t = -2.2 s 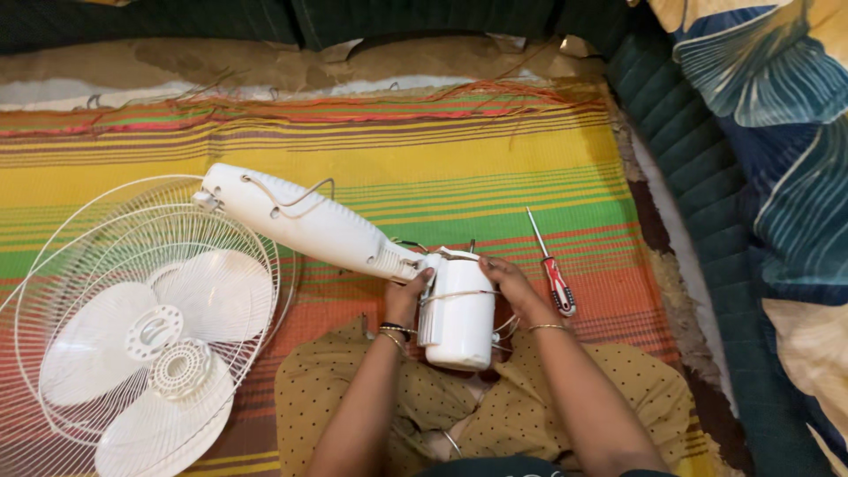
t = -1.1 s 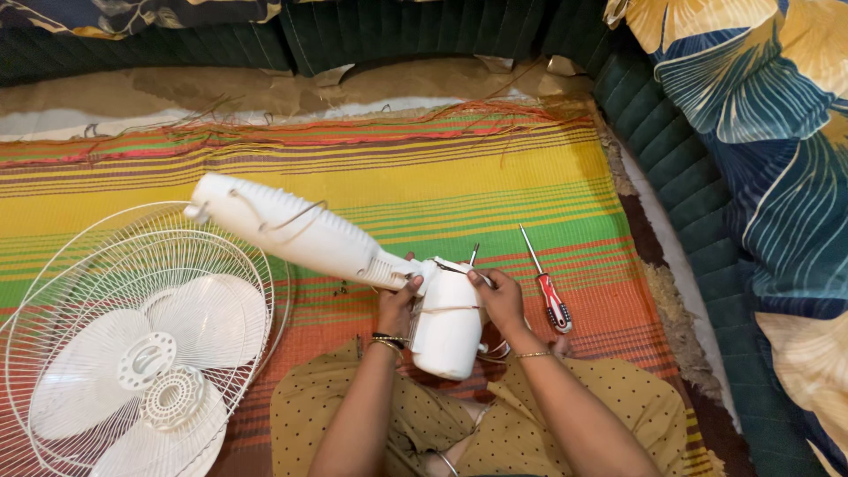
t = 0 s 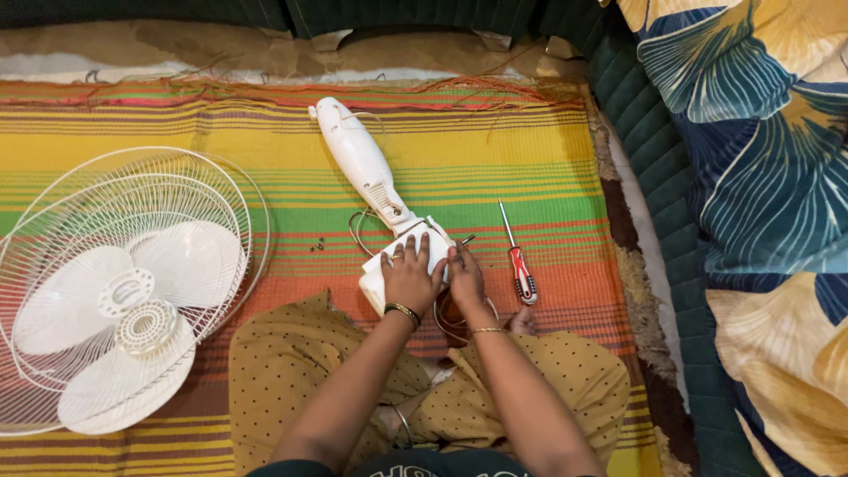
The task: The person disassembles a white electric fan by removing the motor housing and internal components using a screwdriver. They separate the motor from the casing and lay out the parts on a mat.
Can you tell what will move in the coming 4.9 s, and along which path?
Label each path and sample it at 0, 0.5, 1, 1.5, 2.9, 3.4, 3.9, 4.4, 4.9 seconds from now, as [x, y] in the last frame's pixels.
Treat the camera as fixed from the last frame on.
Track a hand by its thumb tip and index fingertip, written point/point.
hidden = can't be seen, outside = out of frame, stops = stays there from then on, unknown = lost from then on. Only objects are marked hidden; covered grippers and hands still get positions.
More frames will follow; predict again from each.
white fan stand with motor: [374, 186] [374, 186] [374, 186] [374, 186] [369, 188] [364, 193] stops
white cylindrical motor housing: [404, 272] [404, 273] [405, 276] [410, 276] [425, 256] [428, 252] [424, 255] [421, 260] [432, 261]
round white vented motor cover: [439, 232] [441, 231] [434, 232] [441, 236] [458, 227] [461, 225] [455, 213] [455, 224] [470, 215]
screwdriver with flag-pattern handle: [518, 258] [518, 258] [518, 258] [518, 258] [460, 305] [463, 285] [488, 275] [535, 255] [569, 270]
left hand: [444, 264]/[423, 236] [445, 263]/[423, 234] [458, 286]/[425, 236] [453, 288]/[425, 236] [460, 271]/[435, 207] [463, 271]/[436, 213] [455, 273]/[430, 214] [445, 278]/[427, 223] [439, 302]/[399, 247]
right hand: [451, 249]/[458, 241] [452, 242]/[455, 239] [439, 248]/[449, 243] [452, 248]/[452, 243] [459, 314]/[472, 284] [474, 302]/[478, 278] [489, 297]/[497, 255] [497, 264]/[516, 242] [485, 228]/[483, 224]

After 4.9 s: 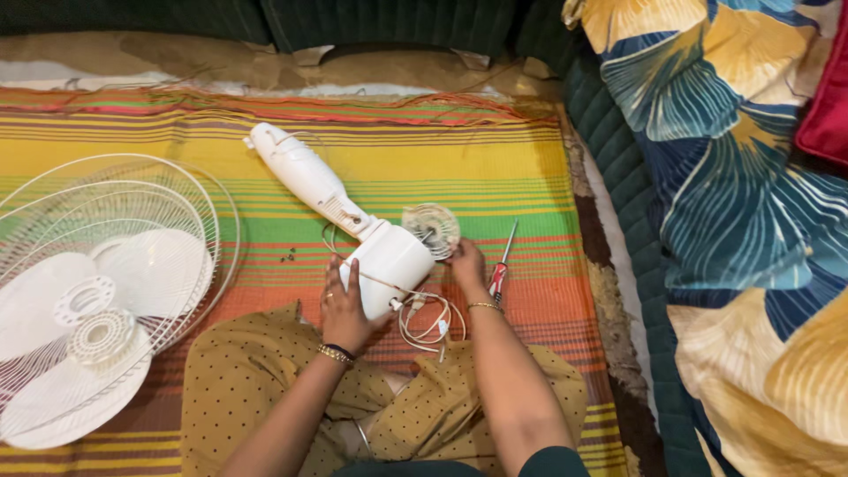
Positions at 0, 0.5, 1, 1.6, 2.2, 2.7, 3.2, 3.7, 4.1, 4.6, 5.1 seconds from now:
white fan stand with motor: [331, 201] [331, 201] [331, 201] [326, 212] [317, 207] [331, 215] [365, 198] [399, 202] [426, 204] [460, 208] [462, 232]
white cylindrical motor housing: [387, 269] [386, 271] [385, 275] [390, 274] [384, 271] [376, 279] [378, 267] [380, 267] [370, 268] [369, 278] [373, 282]
round white vented motor cover: [432, 228] [467, 227] [490, 253] stops
left hand: [394, 311]/[353, 254] [389, 315]/[352, 265] [379, 299]/[323, 281] [384, 320]/[326, 274] [372, 317]/[312, 284] [324, 321]/[307, 279] [342, 325]/[274, 256] [321, 313]/[295, 248] [307, 321]/[286, 242] [366, 315]/[322, 249] [391, 325]/[336, 243]
right hand: [450, 242]/[448, 238] [484, 233]/[480, 231] [462, 224]/[460, 223] [426, 245]/[422, 243] [419, 217]/[421, 222] [432, 218]/[428, 199] [455, 214]/[461, 208] [483, 227]/[492, 219] [473, 227]/[483, 220] [424, 238]/[443, 237] [389, 251]/[401, 245]

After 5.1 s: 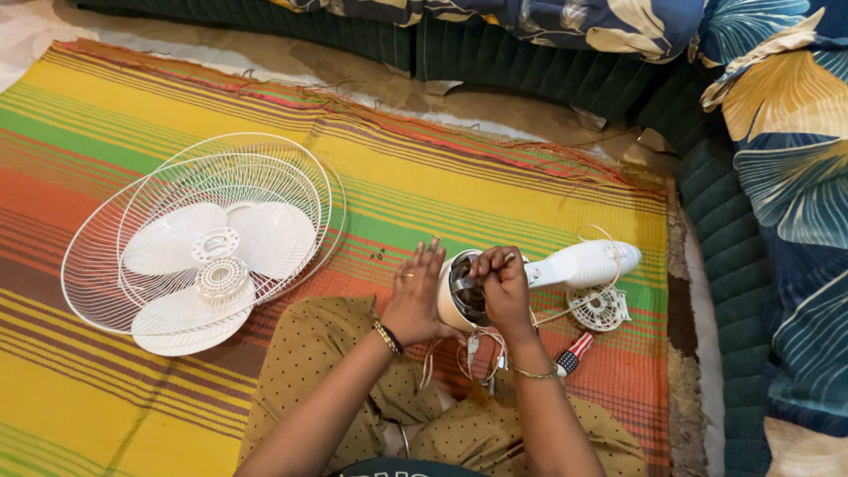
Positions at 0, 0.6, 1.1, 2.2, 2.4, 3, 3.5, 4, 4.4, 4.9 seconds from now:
white fan stand with motor: [554, 269] [554, 270] [589, 264] [599, 266] [595, 264] [583, 273] [537, 272] [506, 261] [500, 273] [510, 271]
white cylindrical motor housing: [460, 291] [455, 296] [466, 296] [509, 301] [512, 301] [491, 281] [446, 297] [430, 307] [421, 311] [458, 331]
left hand: [463, 338]/[439, 247] [460, 339]/[446, 253] [387, 280]/[411, 282] [457, 298]/[447, 251] [464, 299]/[444, 242] [450, 275]/[437, 223] [401, 299]/[404, 244] [383, 316]/[413, 298] [376, 312]/[399, 271] [407, 346]/[414, 264]
right hand: [481, 267]/[495, 264] [480, 268]/[494, 260] [521, 260]/[544, 254] [725, 301]/[680, 325] [736, 317]/[689, 335] [666, 280]/[640, 272] [613, 309]/[557, 317] [523, 258]/[512, 266] [481, 305]/[511, 291] [530, 347]/[534, 322]

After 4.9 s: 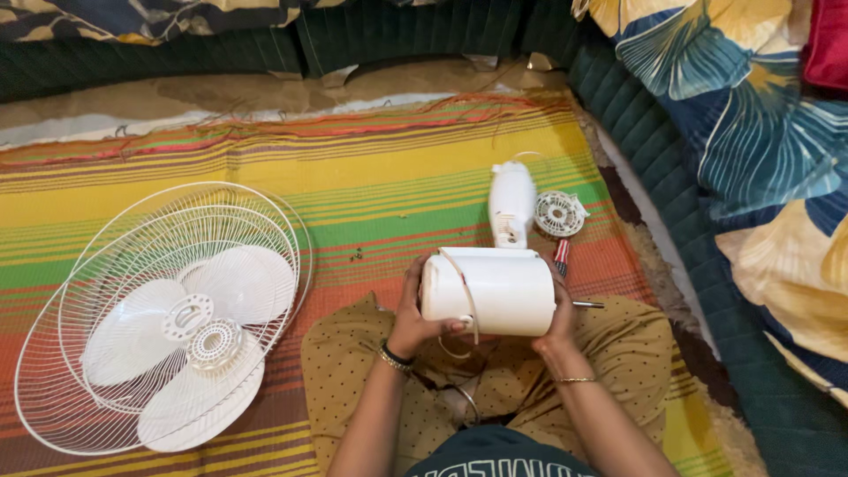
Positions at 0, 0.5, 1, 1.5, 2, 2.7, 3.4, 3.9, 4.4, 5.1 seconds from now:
white fan stand with motor: [510, 223] [488, 167] [502, 171] [491, 183] [506, 180] [516, 175] [489, 188] [487, 199] [483, 194] [476, 188]
white cylindrical motor housing: [488, 293] [486, 258] [497, 259] [477, 260] [479, 253] [488, 255] [486, 263] [506, 268] [496, 261] [487, 263]
left hand: [461, 325]/[427, 252] [473, 308]/[424, 233] [487, 297]/[439, 232] [452, 263]/[429, 238] [379, 292]/[348, 260] [476, 296]/[501, 232] [480, 304]/[511, 239] [496, 314]/[525, 236] [504, 299]/[424, 240] [489, 292]/[462, 270]
right hand: [548, 279]/[540, 258] [549, 230]/[525, 213] [550, 242]/[532, 222] [531, 234]/[524, 211] [545, 238]/[530, 215] [541, 239]/[524, 219] [533, 236]/[519, 218] [552, 227]/[512, 223] [557, 226]/[528, 220] [557, 232]/[521, 224]

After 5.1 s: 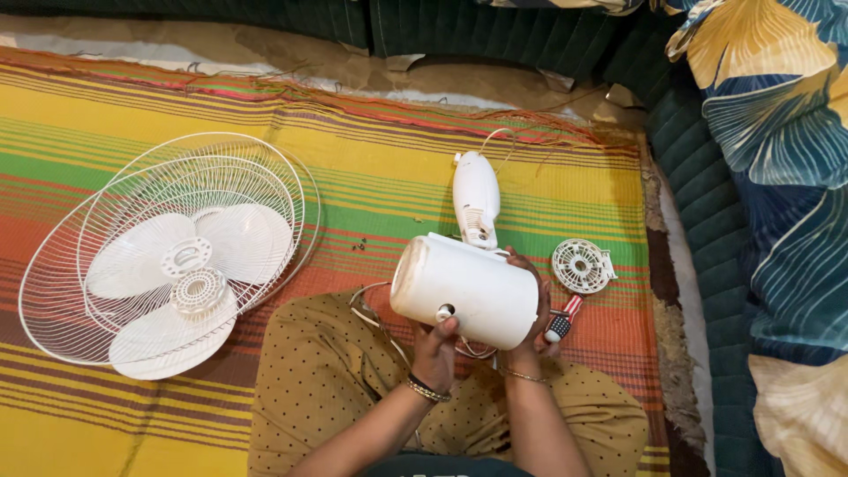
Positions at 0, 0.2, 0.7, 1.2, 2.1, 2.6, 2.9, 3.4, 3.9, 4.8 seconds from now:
white fan stand with motor: [476, 212] [475, 212] [477, 211] [458, 199] [438, 191] [418, 189] [417, 193] [415, 196] [407, 196] [447, 234]
white cylindrical motor housing: [465, 291] [461, 286] [460, 276] [465, 280] [400, 250] [386, 246] [376, 244] [370, 246] [346, 240] [246, 236]
left hand: [452, 322]/[438, 290] [447, 311]/[432, 280] [448, 290]/[446, 265] [480, 298]/[419, 256] [407, 271]/[380, 247] [394, 273]/[375, 248] [378, 273]/[368, 248] [345, 261]/[354, 240] [317, 249]/[339, 229] [200, 261]/[227, 228]
right hand: [550, 281]/[514, 261] [534, 283]/[510, 258] [534, 283]/[502, 256] [472, 284]/[488, 255] [425, 294]/[435, 218] [392, 275]/[396, 210] [379, 266]/[389, 209] [396, 251]/[434, 204] [426, 284]/[428, 279] [461, 313]/[468, 318]

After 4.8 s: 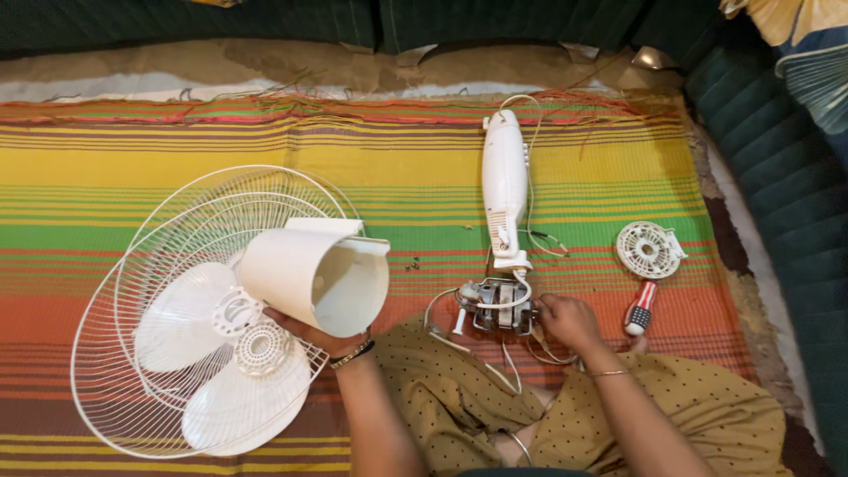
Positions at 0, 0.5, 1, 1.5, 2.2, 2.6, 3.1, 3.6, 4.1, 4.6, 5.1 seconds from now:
white fan stand with motor: [504, 223] [515, 218] [510, 219] [516, 217] [504, 200] [523, 209] [511, 215] [513, 214] [511, 210] [532, 221] [576, 230]
white cylindrical motor housing: [315, 277] [374, 262] [415, 148] [408, 155] [394, 160] stops
round white vented motor cover: [648, 249] [648, 249] [648, 249] [648, 249] [657, 222] [657, 227] [494, 134] [393, 135] [384, 136] stops
left hand: [270, 316]/[283, 269] [346, 273]/[367, 240] [437, 143]/[355, 122] [435, 167]/[361, 153] [642, 230]/[658, 194] [654, 252]/[658, 231] [468, 165]/[471, 165] [378, 142]/[331, 166] [449, 229]/[415, 212] [509, 303]/[474, 263] [533, 282]/[515, 286]
right hand: [538, 304]/[544, 307] [551, 291]/[552, 284] [551, 265]/[567, 246] [546, 267]/[562, 250] [518, 259]/[540, 240] [525, 261]/[550, 240] [518, 267]/[539, 247] [522, 267]/[534, 251] [542, 255]/[544, 258] [561, 288]/[560, 296] [615, 294]/[625, 294]

